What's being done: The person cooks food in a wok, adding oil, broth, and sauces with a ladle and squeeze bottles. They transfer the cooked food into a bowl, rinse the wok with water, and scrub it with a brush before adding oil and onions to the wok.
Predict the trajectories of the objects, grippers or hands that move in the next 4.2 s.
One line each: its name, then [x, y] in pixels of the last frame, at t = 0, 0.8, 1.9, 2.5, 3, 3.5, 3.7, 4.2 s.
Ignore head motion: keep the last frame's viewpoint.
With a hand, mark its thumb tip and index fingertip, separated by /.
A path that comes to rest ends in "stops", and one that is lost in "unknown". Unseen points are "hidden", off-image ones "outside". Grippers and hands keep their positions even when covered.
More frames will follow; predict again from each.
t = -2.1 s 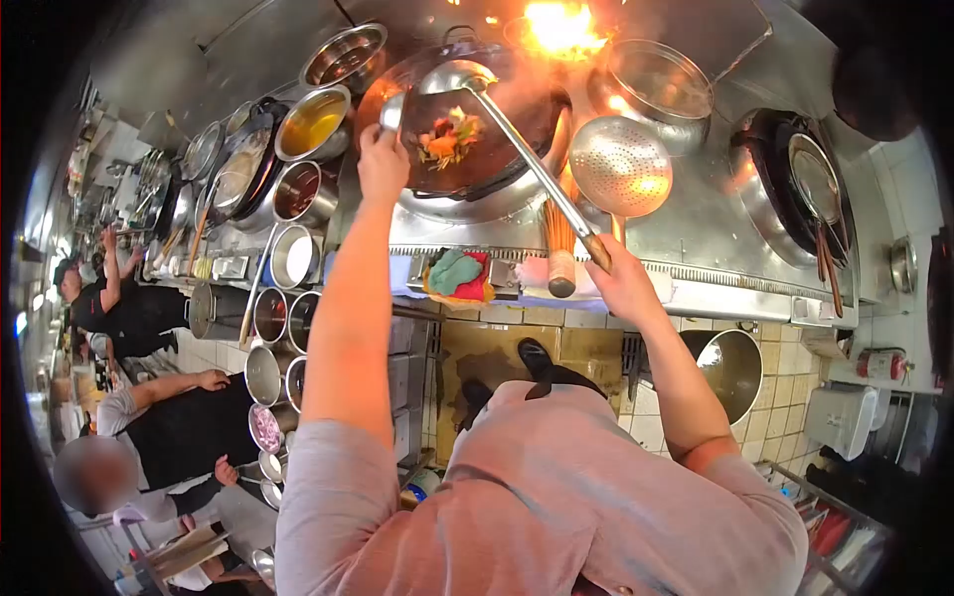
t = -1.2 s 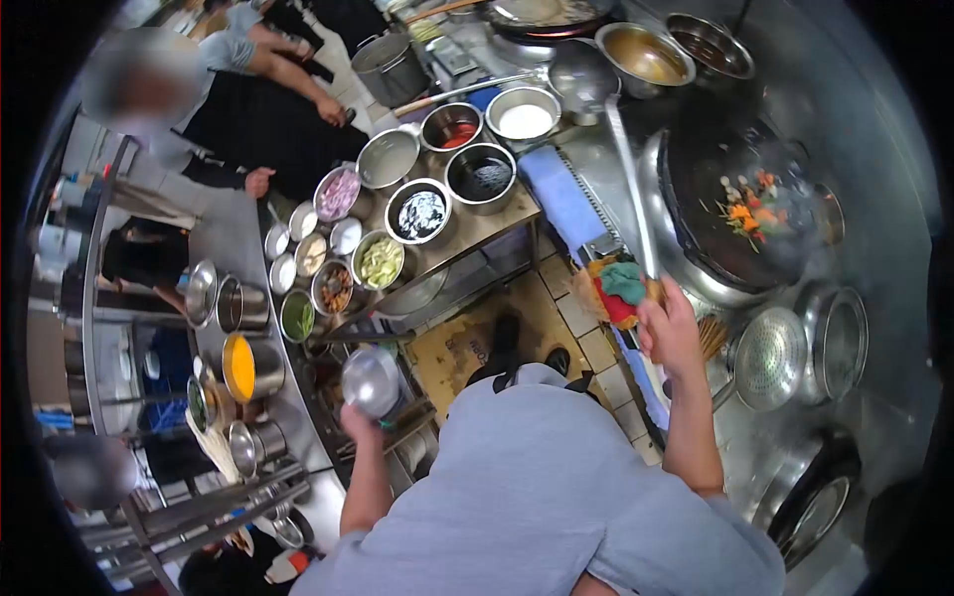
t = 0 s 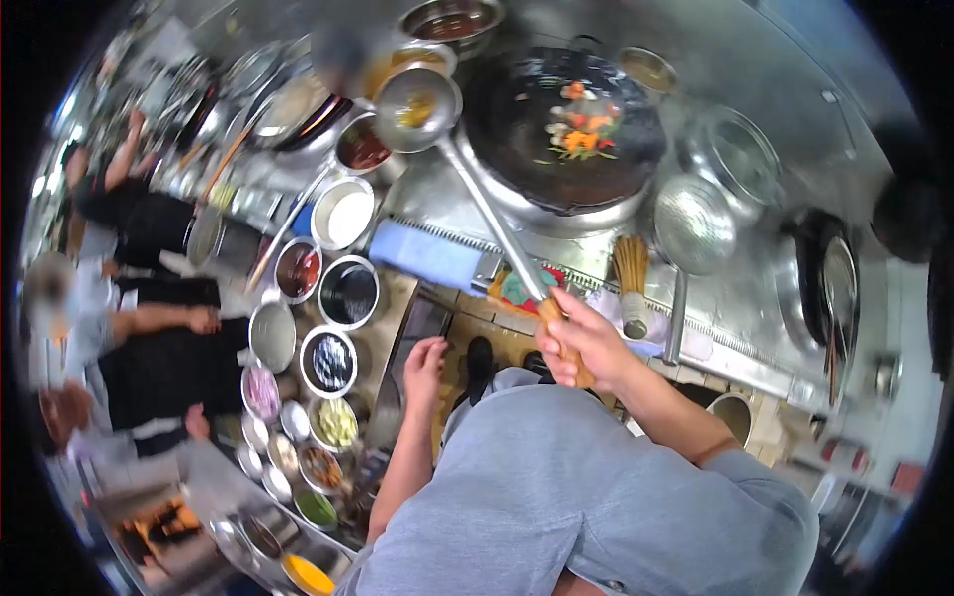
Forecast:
long steel ladle with wooden grip: [465, 179] [624, 288] [724, 350] [728, 526] [736, 505] [716, 466] [720, 473] [750, 457]
black wok: [566, 128] [539, 168] [603, 150] [603, 150] [603, 150] [603, 150] [603, 150] [582, 140]
left hand: [439, 345]/[443, 342] [564, 267]/[552, 262] [584, 288]/[592, 270] [569, 351]/[573, 322] [553, 385]/[551, 379] [470, 366]/[470, 361] [537, 377]/[532, 371] [571, 203]/[566, 201]
right hand: [549, 328]/[523, 303] [703, 455]/[713, 389] [644, 449]/[658, 425] [659, 564]/[664, 553] [681, 544]/[687, 540] [688, 475]/[685, 475] [699, 490]/[697, 492] [708, 526]/[710, 503]

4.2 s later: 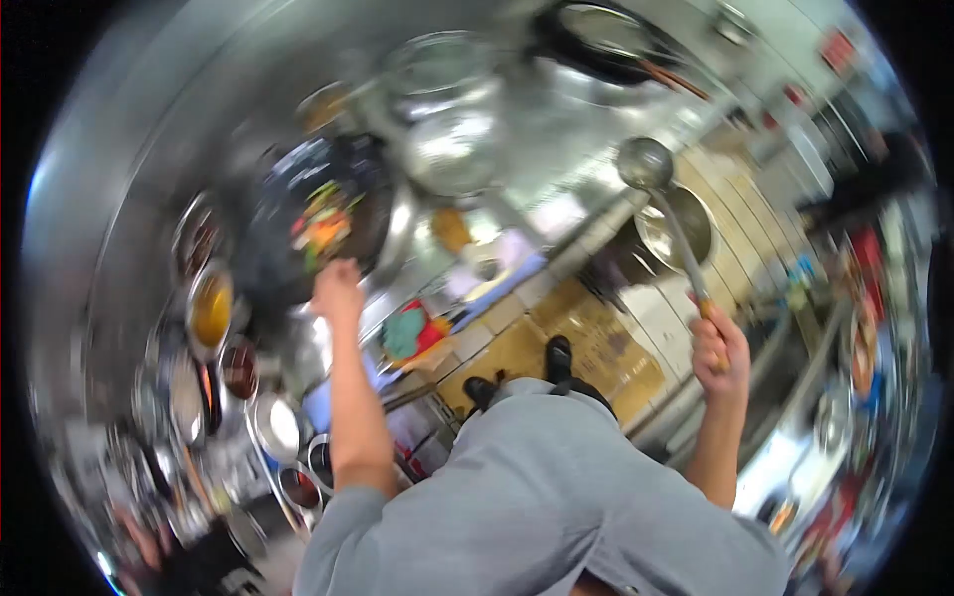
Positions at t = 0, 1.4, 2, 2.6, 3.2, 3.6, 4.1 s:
long steel ladle with wooden grip: [674, 226] [710, 261] [690, 267] [582, 233] [321, 251] [310, 249] [333, 216]
left hand: [349, 265]/[347, 267] [349, 269]/[348, 273] [353, 273]/[347, 279] [348, 279]/[348, 275] [346, 281]/[345, 278] [344, 283]/[342, 283] [341, 294]/[332, 285]
right hand: [718, 310]/[694, 295] [713, 328]/[720, 314] [691, 299]/[691, 303] [667, 330]/[631, 311] [372, 289]/[373, 277] [382, 262]/[370, 266] [406, 265]/[408, 235]

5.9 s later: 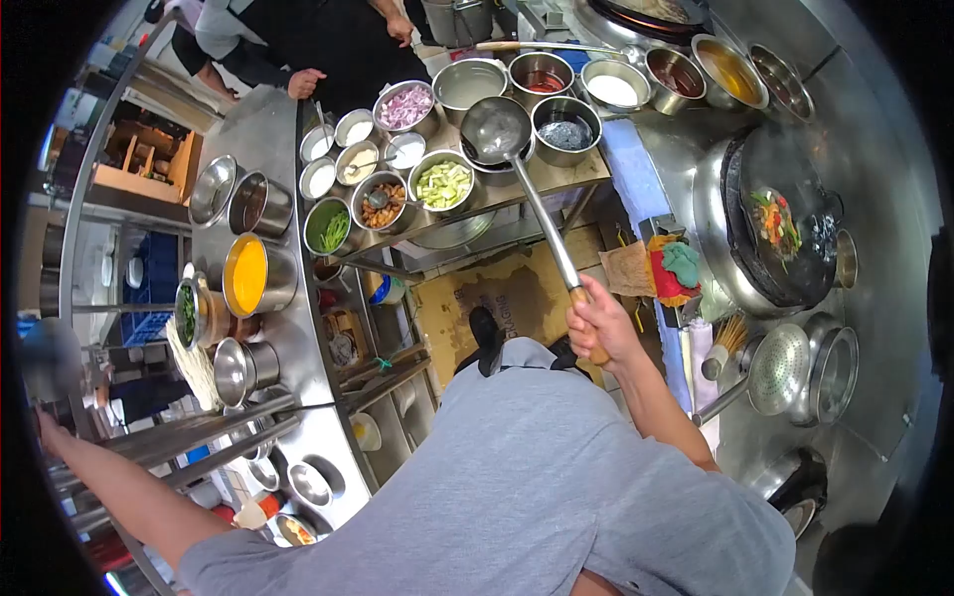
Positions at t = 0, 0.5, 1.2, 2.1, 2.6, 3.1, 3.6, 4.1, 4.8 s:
long steel ladle with wooden grip: [531, 194] [789, 250] [806, 326] [830, 287] [774, 247] [625, 152] [598, 177] [619, 154] [633, 178]
squeeze bottle with yellow band: hidden hidden [787, 204] [793, 133] hidden hidden hidden hidden hidden
dark squeeze bottle with red cap: hidden hidden hidden hidden hidden hidden hidden [57, 340] [161, 302]
right hand: [580, 304]/[573, 278] [748, 358]/[766, 336] [761, 401]/[766, 382] [786, 358]/[798, 346] [756, 317]/[739, 315] [657, 274]/[660, 243] [623, 263]/[630, 239] [656, 262]/[657, 235] [694, 238]/[667, 226]

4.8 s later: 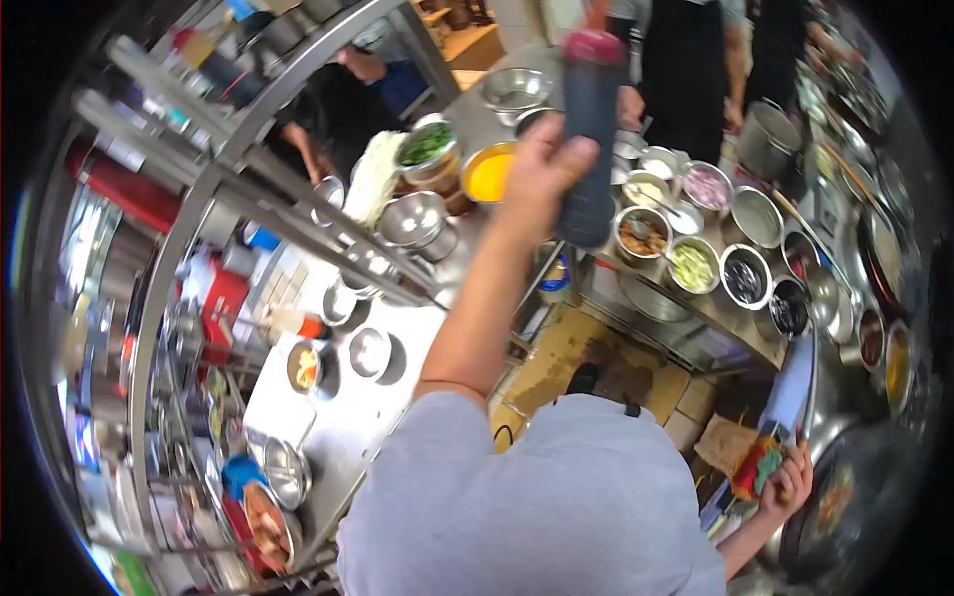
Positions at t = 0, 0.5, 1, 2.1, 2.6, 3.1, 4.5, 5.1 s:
long steel ladle with wooden grip: [812, 387] [850, 504] hidden [830, 544] [832, 536] [799, 553] [537, 224] [568, 208]
dark squeeze bottle with red cap: [589, 142] [738, 231] [850, 385] [886, 435] [703, 43] outside outside hidden
small metal seasoning spoon: [656, 200] [656, 200] [656, 200] [656, 200] [656, 200] [656, 200] [649, 200] [658, 167]
left hand: [586, 145]/[587, 129] [742, 249]/[735, 220] [845, 396]/[852, 368] [892, 455]/[898, 430] [716, 25]/[683, 3] outside [516, 248]/[535, 254] [549, 228]/[566, 237]
right hand: [808, 455]/[803, 434] [796, 567]/[807, 553] outside [774, 571]/[786, 567] [797, 547]/[803, 546] [743, 592]/[759, 586] [669, 212]/[675, 217] [679, 182]/[674, 177]

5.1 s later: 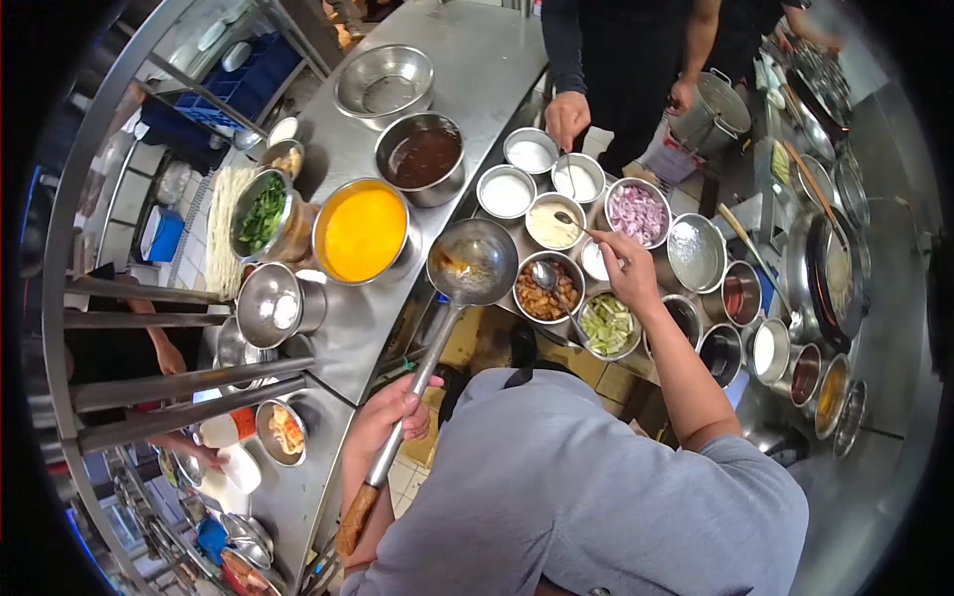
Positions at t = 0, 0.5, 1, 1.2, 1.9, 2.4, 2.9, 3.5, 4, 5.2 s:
long steel ladle with wooden grip: [438, 343] [453, 316] [450, 303] [459, 299] [432, 333] [471, 272] [467, 274] [499, 257] [478, 302] [741, 586]
small metal seasoning spoon: [575, 225] [571, 224] [559, 214] [561, 212] [508, 202] [590, 180] [582, 184] [626, 207] hidden hidden
steel bowl of pale and orange food pieces: [282, 432] [282, 432] [282, 432] [282, 432] [282, 432] [282, 432] [282, 432] [282, 432] [282, 432] [594, 447]
left hand: [414, 394]/[439, 382] [434, 355]/[455, 353] [456, 330]/[459, 337] [447, 325]/[469, 324] [422, 376]/[439, 370] [447, 306]/[474, 306] [449, 315]/[469, 311] [488, 278]/[509, 282] [526, 312]/[524, 305] [559, 451]/[557, 445]
right hand: [604, 246]/[597, 235] [592, 224]/[587, 223] [602, 216]/[591, 214] [594, 212]/[587, 211] [527, 200]/[526, 201] [613, 183]/[610, 184] [591, 181]/[591, 182] [619, 207]/[615, 208] [509, 437]/[494, 409] outside/[703, 592]

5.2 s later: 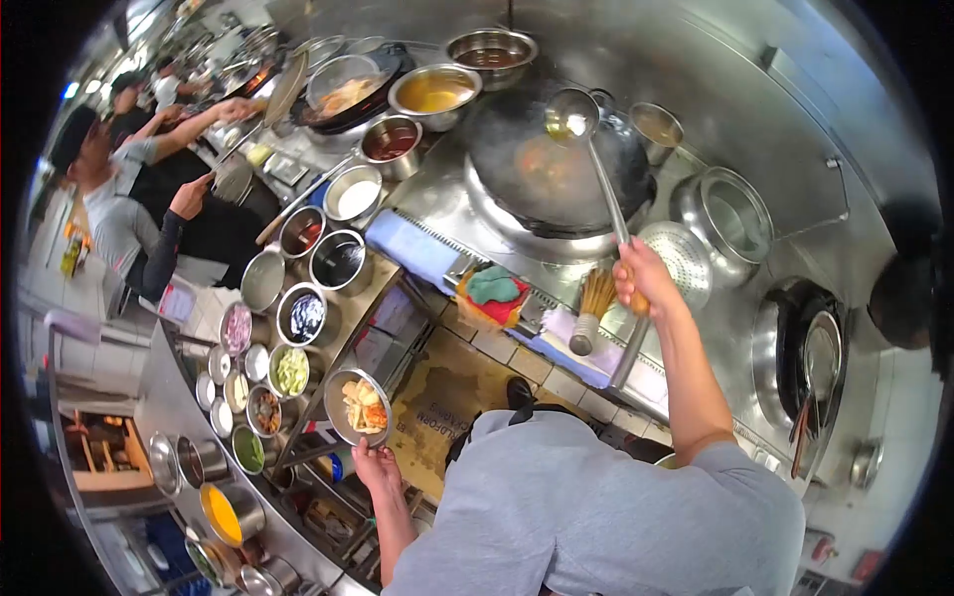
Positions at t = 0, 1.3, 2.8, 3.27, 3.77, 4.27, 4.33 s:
long steel ladle with wooden grip: [602, 176] [586, 197] [611, 218] [631, 201] [741, 256] [746, 162] [748, 145]
steel bowl of pale and orange food pieces: [359, 407] [323, 418] [282, 371] stops
left hand: [362, 439]/[361, 437] [339, 449]/[337, 449] [530, 222]/[527, 214] [536, 221]/[532, 222] [401, 394]/[400, 395] [404, 401]/[408, 406] [402, 384]/[406, 389]
right hand: [622, 246]/[613, 241] [625, 243]/[614, 243] [678, 322]/[673, 286] [652, 306]/[654, 284] [713, 273]/[716, 274] [766, 147]/[769, 150] [766, 147]/[768, 153]

